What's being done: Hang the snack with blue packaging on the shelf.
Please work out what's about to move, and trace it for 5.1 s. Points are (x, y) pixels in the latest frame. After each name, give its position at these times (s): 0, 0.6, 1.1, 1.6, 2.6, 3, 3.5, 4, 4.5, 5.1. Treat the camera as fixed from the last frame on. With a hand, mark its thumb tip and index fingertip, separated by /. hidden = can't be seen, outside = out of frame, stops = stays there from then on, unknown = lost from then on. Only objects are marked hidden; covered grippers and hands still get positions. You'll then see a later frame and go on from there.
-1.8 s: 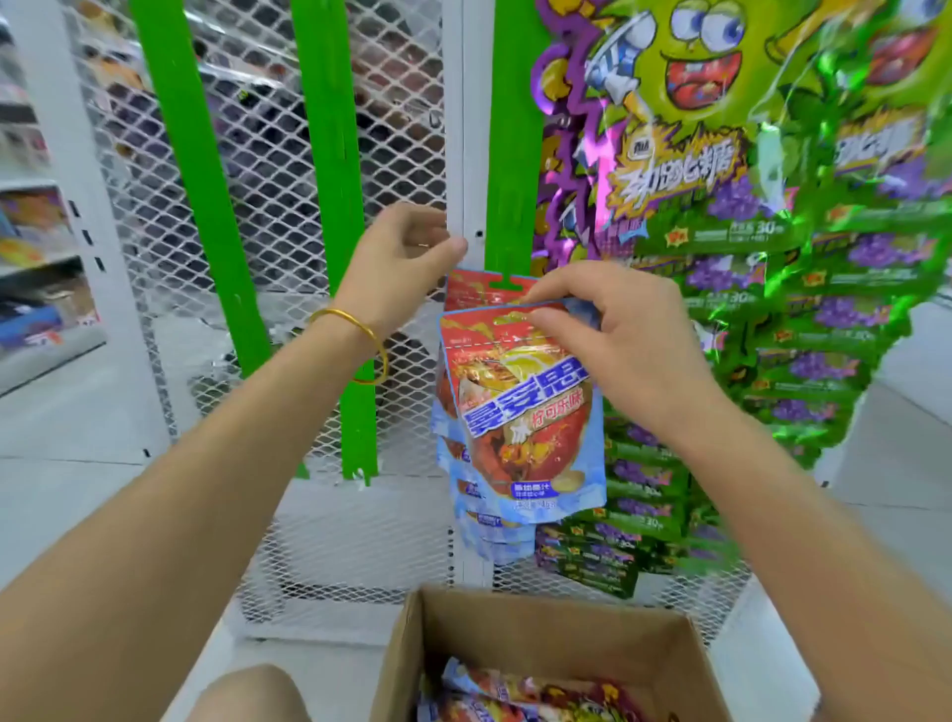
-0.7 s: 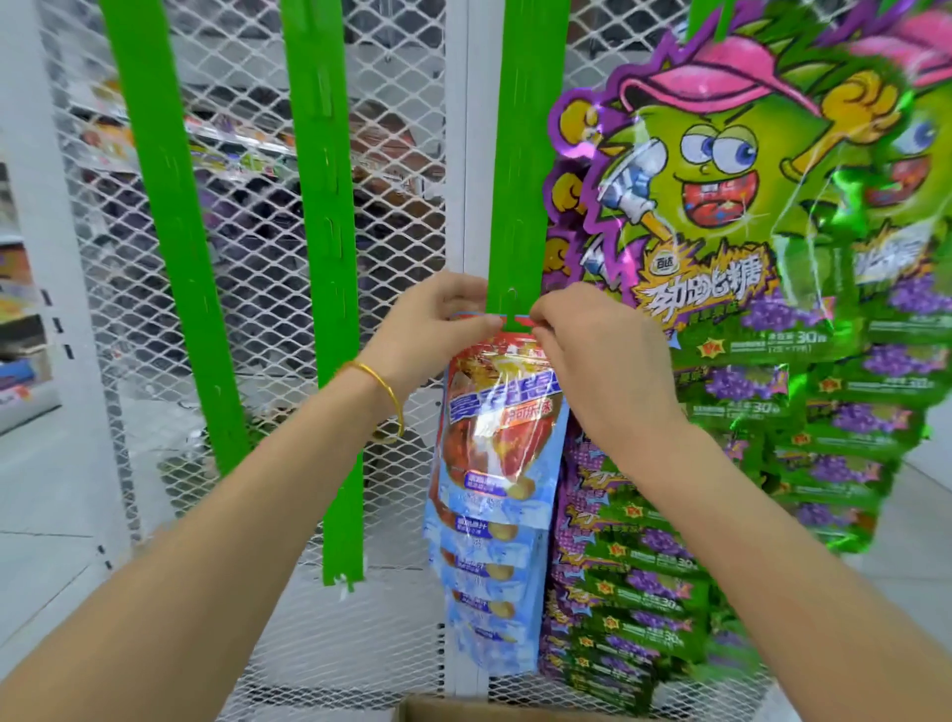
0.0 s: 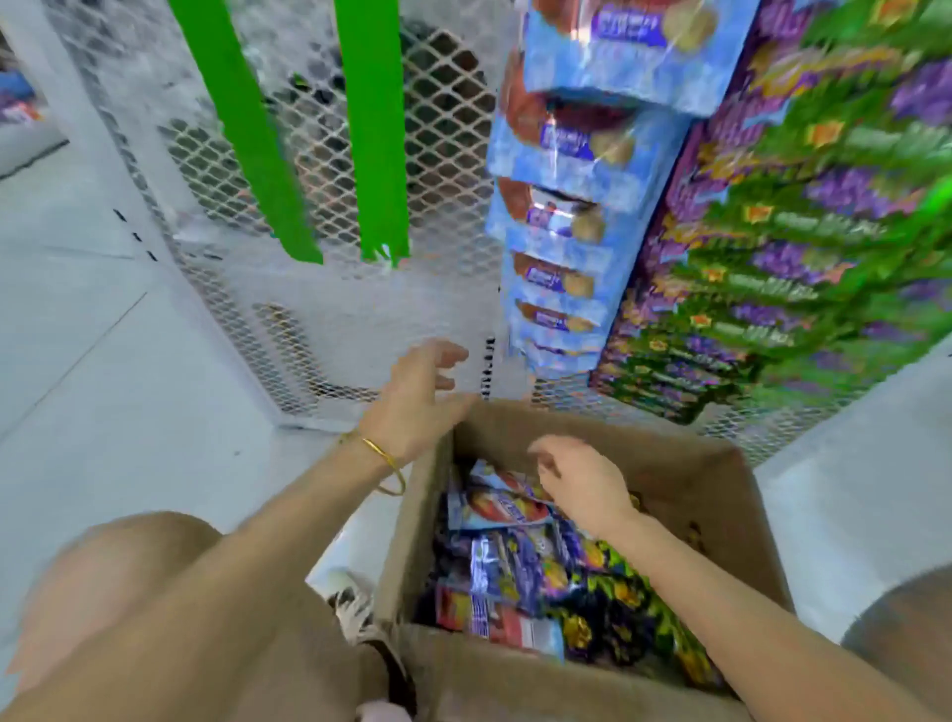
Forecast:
blue and red candy pouch: (498, 509) (475, 495) (540, 473) (564, 452) outside outside outside hidden hidden hidden
blue and red candy pouch: (506, 479) (506, 479) hidden hidden hidden hidden hidden (507, 484) (507, 479) (543, 448)
left hand: (474, 397)/(464, 356) (464, 408)/(473, 375) (512, 547)/(521, 463) (536, 400)/(541, 398) unknown
right hand: (541, 465)/(530, 447) (534, 550)/(518, 530) (544, 435)/(544, 447) (600, 361)/(579, 376) unknown

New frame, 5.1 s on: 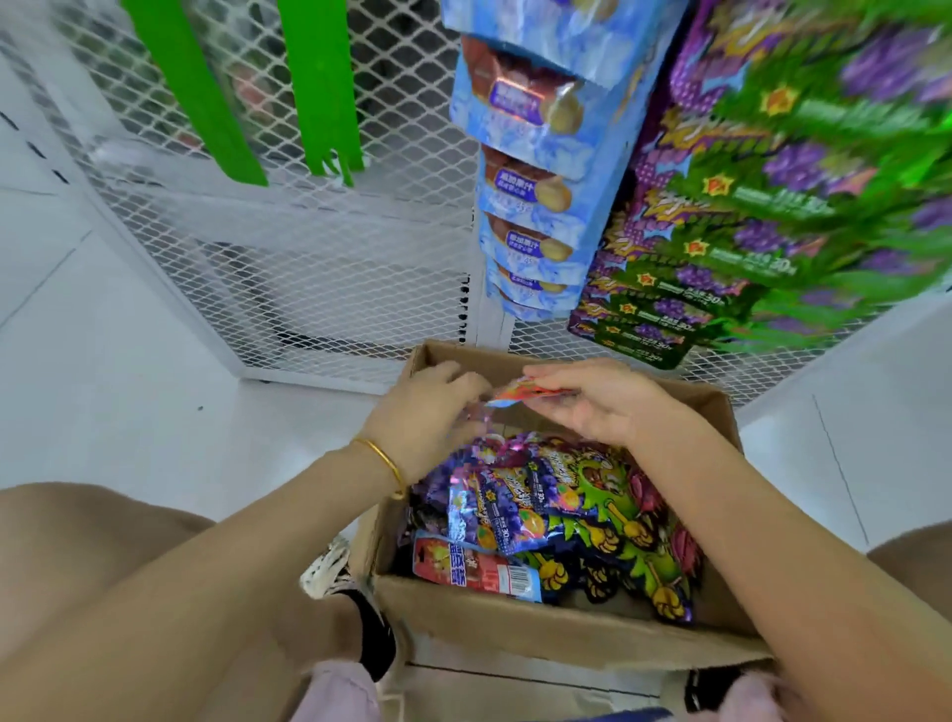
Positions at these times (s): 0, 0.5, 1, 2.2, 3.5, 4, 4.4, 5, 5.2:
blue and red candy pouch: (521, 395) (525, 315) outside outside hidden hidden hidden outside outside
blue and red candy pouch: (476, 570) (476, 570) hidden hidden (473, 576) (483, 548) (494, 450) hidden hidden
left hand: (493, 423)/(485, 381) (505, 288)/(513, 283) unknown
right hand: (532, 377)/(521, 373) (598, 217)/(600, 219) unknown

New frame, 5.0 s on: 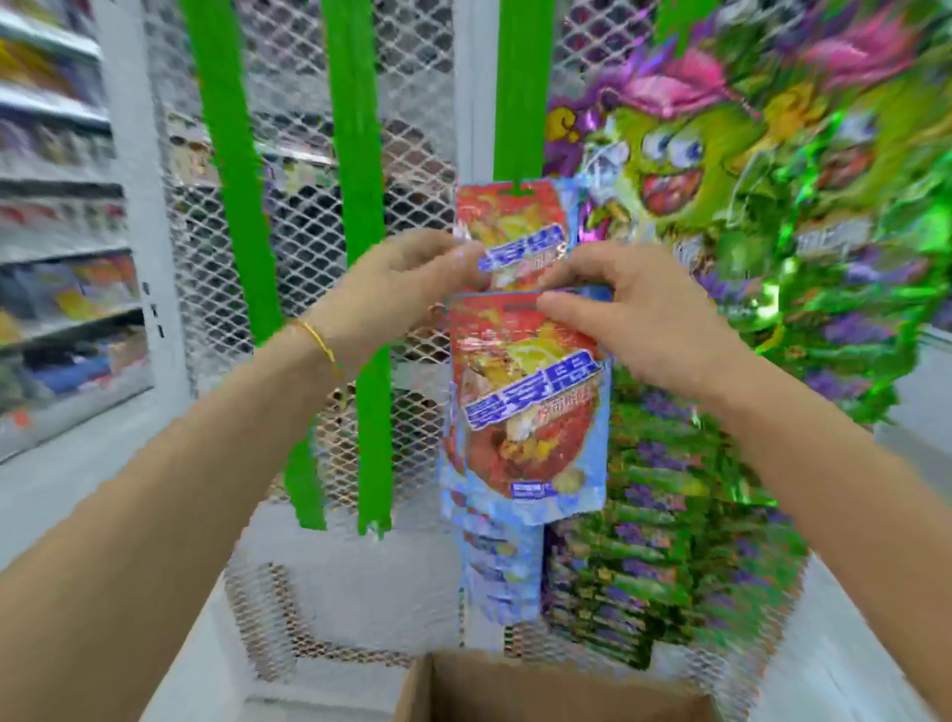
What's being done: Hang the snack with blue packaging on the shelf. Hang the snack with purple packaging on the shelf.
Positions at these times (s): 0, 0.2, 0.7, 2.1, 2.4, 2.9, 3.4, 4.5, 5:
blue and red candy pouch: (528, 405) (544, 280) (530, 181) hidden hidden hidden hidden hidden hidden
open cardboard box: (558, 694) hidden hidden outside outside outside outside outside outside
purple candy pack with green cartoon: hidden hidden hidden hidden hidden outside outside (343, 672) (359, 656)
left hand: (477, 256)/(488, 263) (513, 110)/(508, 136) (434, 56)/(508, 100) (431, 649)/(426, 638) outside/(419, 707) outside/(289, 718) outside/(292, 699) (329, 634)/(327, 627) (354, 604)/(354, 601)
right hand: (532, 305)/(526, 302) (551, 167)/(548, 159) (551, 61)/(554, 58) (529, 629)/(513, 605) outside/(527, 720) outside outside (393, 590)/(395, 611) (375, 597)/(369, 587)

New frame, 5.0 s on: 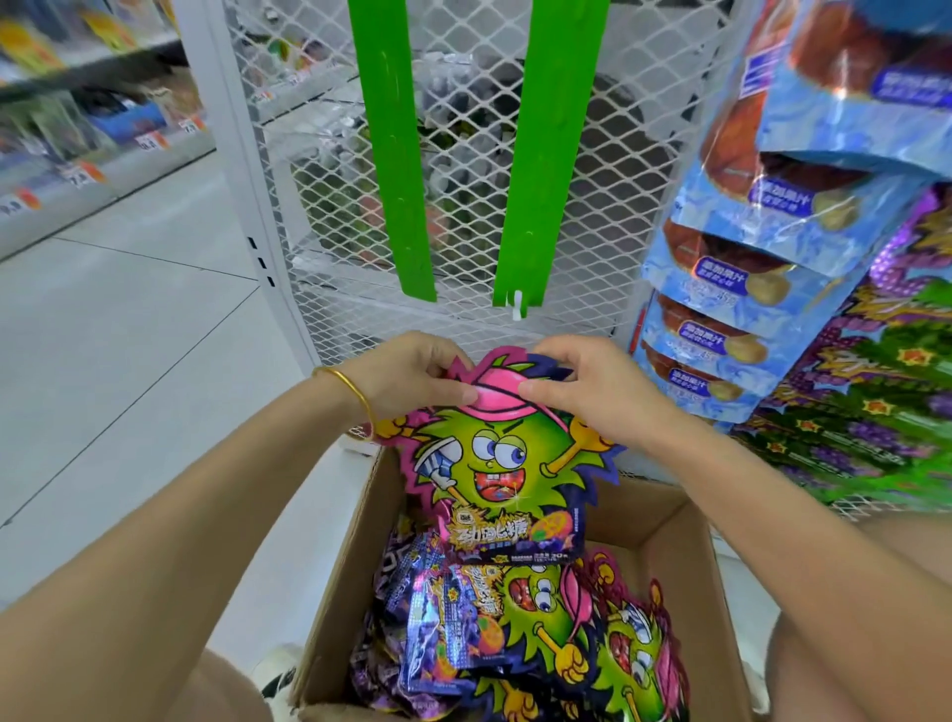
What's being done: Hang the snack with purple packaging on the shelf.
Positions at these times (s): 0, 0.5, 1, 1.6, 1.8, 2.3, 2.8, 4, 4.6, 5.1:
purple candy pack with green cartoon: (498, 454) (523, 416) (523, 381) (524, 369) (524, 365) (523, 353) (514, 372) (515, 417) stops
purple candy pack with green cartoon: (528, 610) (528, 610) (528, 610) (528, 610) (528, 610) (528, 610) (528, 610) (514, 607) (508, 580) (524, 592)
left hand: (485, 392)/(484, 389) (528, 287)/(516, 308) (521, 277)/(506, 306) (538, 230)/(516, 255) (546, 223)/(511, 264) (548, 217)/(518, 257) (536, 259)/(515, 291) (460, 532)/(468, 498) (457, 542)/(467, 519) (455, 713)/(491, 583)
right hand: (512, 388)/(507, 375) (539, 355)/(540, 348) (552, 307)/(565, 322) (548, 278)/(556, 276) (554, 256)/(566, 256) (557, 239)/(580, 255) (546, 279)/(567, 287) (507, 666)/(517, 571) (506, 599)/(499, 564) (559, 572)/(548, 572)

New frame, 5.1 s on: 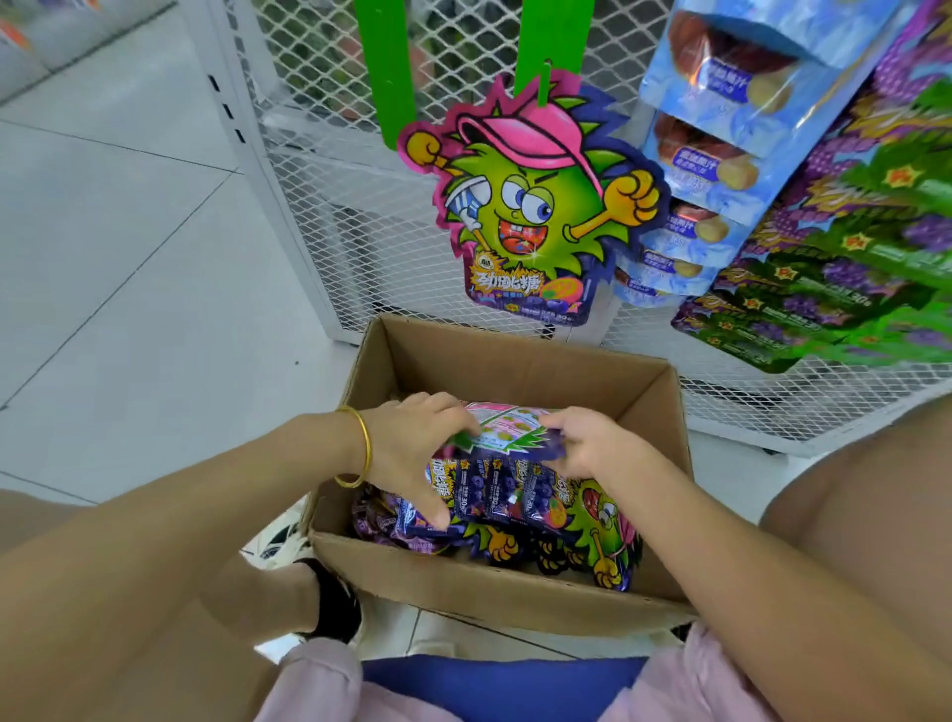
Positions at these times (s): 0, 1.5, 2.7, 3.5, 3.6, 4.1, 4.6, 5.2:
purple candy pack with green cartoon: (509, 432) (542, 90) (549, 90) (549, 121) (554, 116) (530, 166) (526, 174) (494, 146)
left hand: (447, 522)/(478, 429) outside outside outside outside outside/(532, 32) (504, 49)/outside (479, 315)/(526, 270)
right hand: (541, 427)/(531, 427) outside outside outside outside outside (587, 60)/outside (581, 429)/(576, 415)

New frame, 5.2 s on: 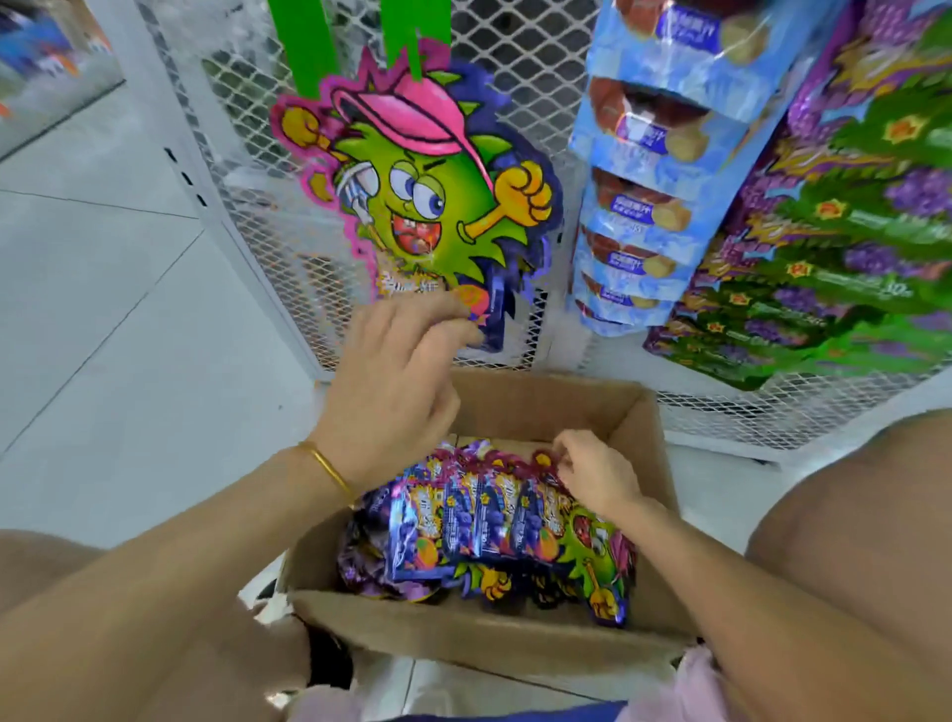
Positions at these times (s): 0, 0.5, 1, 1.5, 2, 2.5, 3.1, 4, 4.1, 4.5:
purple candy pack with green cartoon: (588, 543) (583, 514) (572, 472) (448, 466) (442, 379) (445, 182) (458, 110) (457, 159) stops
left hand: (432, 369)/(472, 323) (452, 439)/(473, 412) (495, 489)/(506, 425) (454, 385)/(452, 369) (452, 320)/(436, 300) outside outside (386, 246)/(401, 201) (419, 334)/(437, 307) (445, 386)/(444, 376)
right hand: (561, 460)/(556, 445) (525, 575)/(516, 496) (585, 429)/(590, 421) (543, 397)/(550, 413) (515, 319)/(513, 286) (459, 12)/(457, 8) outside (491, 292)/(486, 275) (491, 408)/(488, 396) (483, 551)/(517, 477)

